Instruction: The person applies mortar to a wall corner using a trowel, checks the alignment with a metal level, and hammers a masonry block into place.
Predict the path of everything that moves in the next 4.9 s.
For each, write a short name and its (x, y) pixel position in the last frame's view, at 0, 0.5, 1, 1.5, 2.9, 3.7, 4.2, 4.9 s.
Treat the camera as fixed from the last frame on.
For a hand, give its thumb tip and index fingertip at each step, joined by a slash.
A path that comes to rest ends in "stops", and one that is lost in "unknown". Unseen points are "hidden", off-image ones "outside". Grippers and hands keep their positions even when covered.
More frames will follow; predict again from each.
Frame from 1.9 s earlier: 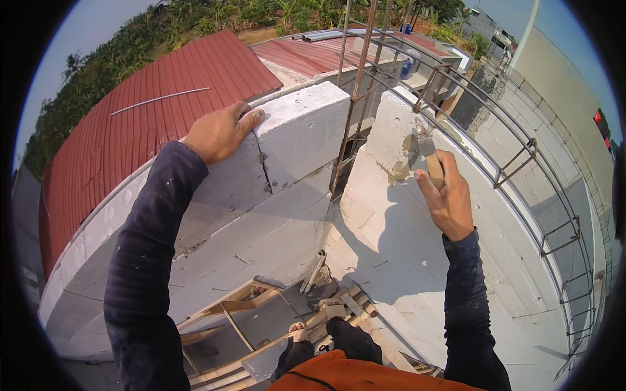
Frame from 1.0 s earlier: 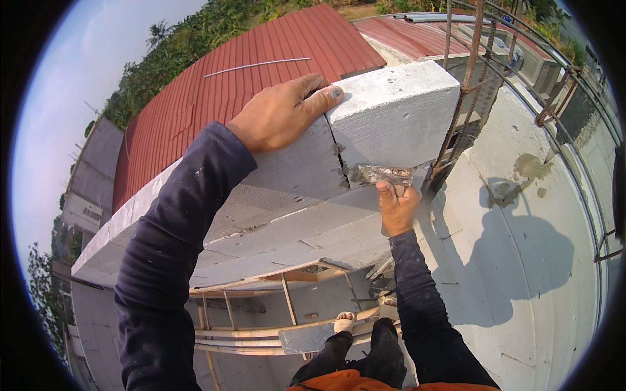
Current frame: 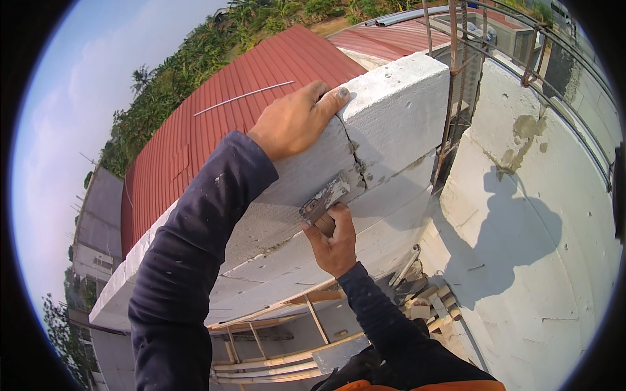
wooden-handled masonry hammer: (325, 205) (322, 219) (417, 212) (590, 104) (583, 94) (377, 220) (340, 207) (326, 224)
left hand: (343, 94)/(322, 94) (340, 99)/(315, 91) (330, 98)/(313, 101) (336, 98)/(319, 98) (332, 97)/(317, 97) (338, 92)/(322, 94) (336, 94)/(319, 90) (342, 92)/(323, 96)
right hand: (304, 227)/(325, 212) (312, 235)/(330, 220) (418, 236)/(422, 226) (597, 124)/(605, 122) (585, 102)/(592, 103) (360, 228)/(383, 204) (321, 220)/(360, 191) (321, 233)/(350, 199)

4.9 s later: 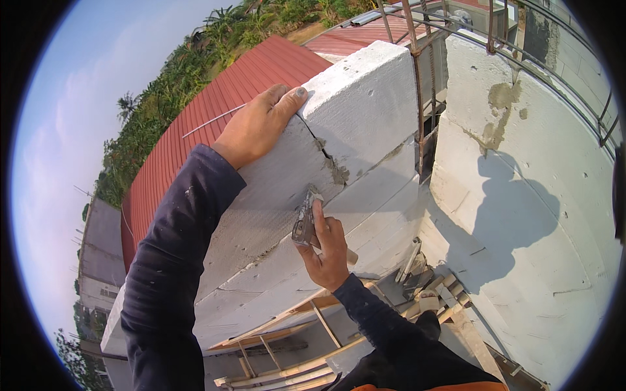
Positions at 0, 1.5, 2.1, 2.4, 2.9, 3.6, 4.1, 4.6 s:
wooden-handled masonry hammer: (309, 225) (375, 289) (326, 305) (313, 344) (319, 346) (320, 353) (317, 340) (329, 344)
left hand: (304, 90)/(291, 98) (375, 324)/(353, 305) (334, 336)/(315, 328) (322, 367)/(308, 367) (326, 370)/(312, 367) (327, 376)/(314, 374) (323, 367)/(312, 362) (326, 371)/(312, 349)
right hand: (306, 234)/(330, 196) (382, 270)/(374, 250) (361, 222)/(353, 184) (349, 227)/(350, 186) (349, 232)/(351, 192) (335, 221)/(340, 178) (353, 250)/(336, 218) (342, 321)/(309, 309)

